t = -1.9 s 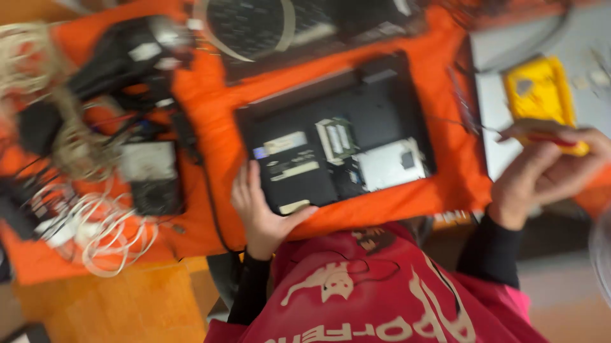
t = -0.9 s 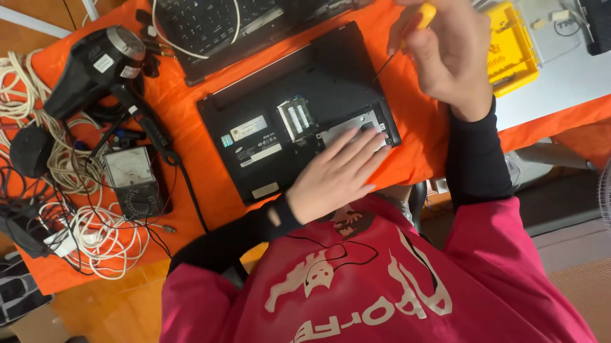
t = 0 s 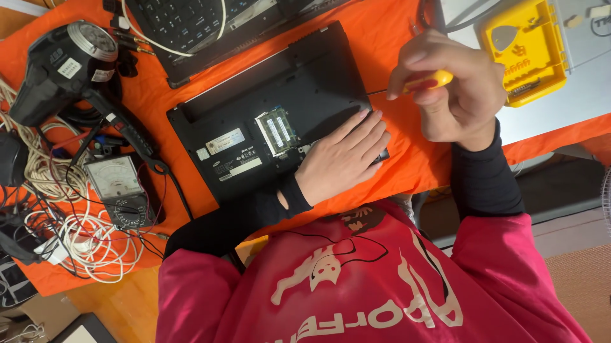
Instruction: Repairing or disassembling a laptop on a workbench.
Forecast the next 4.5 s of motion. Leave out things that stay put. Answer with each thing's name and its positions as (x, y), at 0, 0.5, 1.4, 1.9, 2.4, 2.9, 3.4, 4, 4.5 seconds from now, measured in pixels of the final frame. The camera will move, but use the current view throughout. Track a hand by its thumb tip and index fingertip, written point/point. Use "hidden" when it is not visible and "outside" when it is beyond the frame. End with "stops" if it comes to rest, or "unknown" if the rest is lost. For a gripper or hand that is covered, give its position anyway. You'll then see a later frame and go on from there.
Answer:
yellow and red screwdriver: (411, 87) (368, 88) (384, 76) (390, 73) (396, 55) (387, 66) stops
left hand: (376, 164)/(381, 130) (372, 166)/(377, 133) (372, 171)/(366, 134) (370, 173)/(364, 131) stops
right hand: (421, 99)/(419, 59) (357, 106)/(352, 75) (395, 77)/(407, 43) (407, 65)/(417, 34) (415, 46)/(421, 5) (405, 55)/(407, 24) (406, 55)/(410, 22) (397, 60)/(408, 28) (396, 63)/(408, 32)

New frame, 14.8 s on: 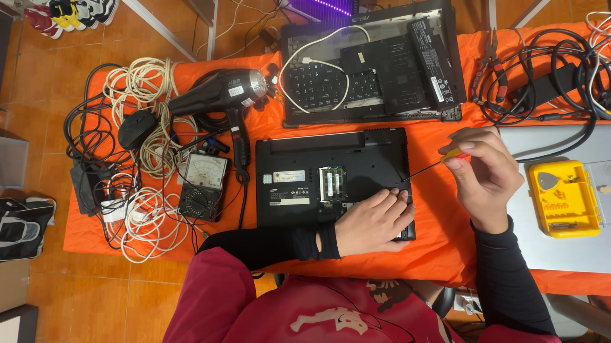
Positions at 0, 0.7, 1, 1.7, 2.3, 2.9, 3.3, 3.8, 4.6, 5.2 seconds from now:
yellow and red screwdriver: (443, 159) (442, 160) (441, 158) (442, 159) (444, 155) (447, 152) (453, 143) (458, 137) stops
right hand: (444, 159)/(459, 145) (443, 159)/(457, 148) (449, 155)/(457, 140) (448, 158)/(461, 142) (453, 150)/(462, 132) (456, 148)/(470, 131) (460, 135)/(480, 119) (471, 123)/(487, 102) (473, 126)/(487, 111) (471, 129)/(486, 114)

